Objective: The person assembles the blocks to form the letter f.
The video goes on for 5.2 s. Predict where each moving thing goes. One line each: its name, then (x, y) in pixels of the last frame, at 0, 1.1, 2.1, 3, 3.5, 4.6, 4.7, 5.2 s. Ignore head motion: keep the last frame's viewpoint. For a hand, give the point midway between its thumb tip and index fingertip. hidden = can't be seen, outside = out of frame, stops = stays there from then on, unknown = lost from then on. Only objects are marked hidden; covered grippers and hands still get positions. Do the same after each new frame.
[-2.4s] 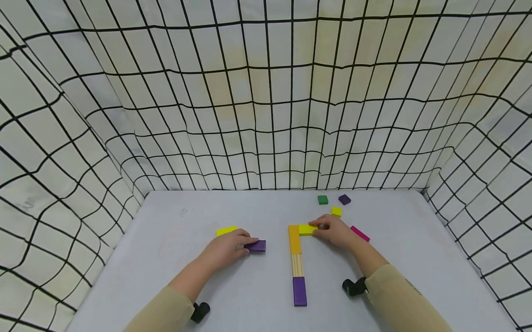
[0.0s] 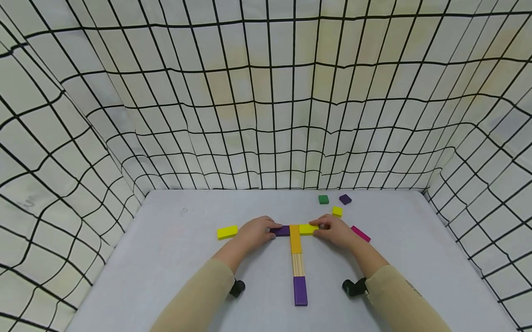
left hand: (268, 231) (270, 230) (243, 223) (225, 227) (221, 230) stops

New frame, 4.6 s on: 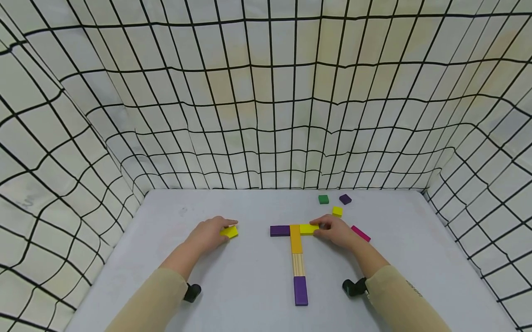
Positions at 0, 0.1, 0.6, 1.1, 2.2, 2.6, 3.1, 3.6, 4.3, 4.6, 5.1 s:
yellow rectangular block: (229, 231) (229, 232) (228, 234) (231, 226) (274, 207) (286, 210) (290, 212) (291, 214) stops
left hand: (223, 230) (223, 229) (221, 229) (224, 220) (264, 201) (276, 204) (279, 207) (280, 209) stops

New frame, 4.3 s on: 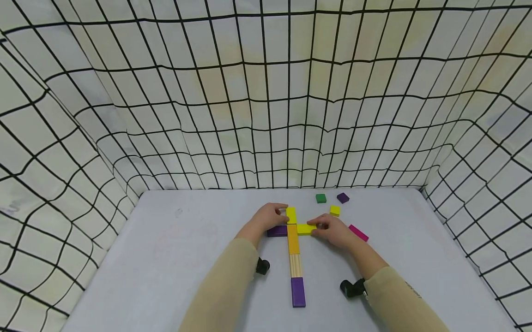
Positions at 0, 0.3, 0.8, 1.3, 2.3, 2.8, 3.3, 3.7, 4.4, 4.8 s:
left hand: (278, 212) (278, 212) (278, 213) (276, 211) (261, 220) (257, 225) (263, 229) stops

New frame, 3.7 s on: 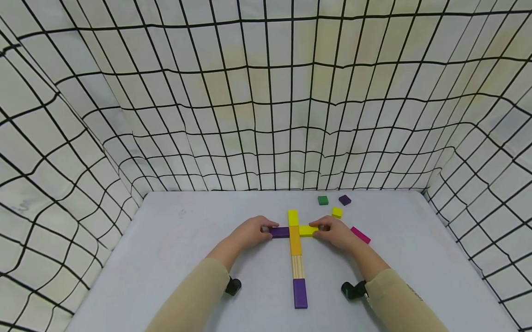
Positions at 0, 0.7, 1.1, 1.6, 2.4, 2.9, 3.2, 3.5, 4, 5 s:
magenta rectangular block: (361, 235) (361, 235) (361, 235) (361, 235) (361, 235) (358, 237) (358, 237) (358, 237) (356, 235) (323, 205)
right hand: (300, 229) (300, 229) (301, 227) (306, 225) (338, 224) (342, 231) (341, 232) (340, 232) (342, 227) (314, 198)

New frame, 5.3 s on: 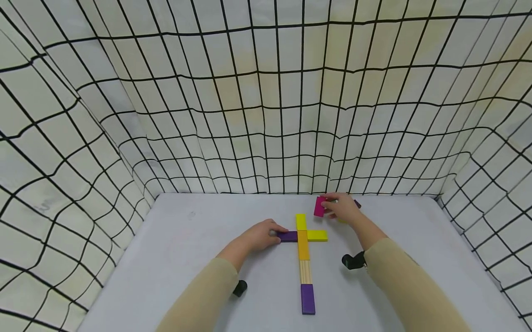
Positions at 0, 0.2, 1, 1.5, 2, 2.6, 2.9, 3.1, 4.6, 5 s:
magenta rectangular block: (319, 207) (315, 210) (315, 214) (315, 214) (316, 214) (313, 209) (309, 207) (307, 206) stops
right hand: (311, 200) (306, 203) (306, 207) (306, 212) (305, 215) (303, 211) (299, 208) (297, 208) stops

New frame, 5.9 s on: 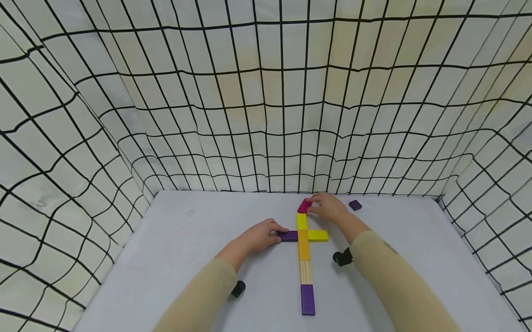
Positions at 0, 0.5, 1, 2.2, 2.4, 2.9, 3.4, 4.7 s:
small green square block: hidden (332, 203) (332, 203) (327, 203) (324, 202) (317, 199) stops
right hand: (297, 205) (316, 200) (322, 202) (318, 201) (314, 200) (308, 198) stops

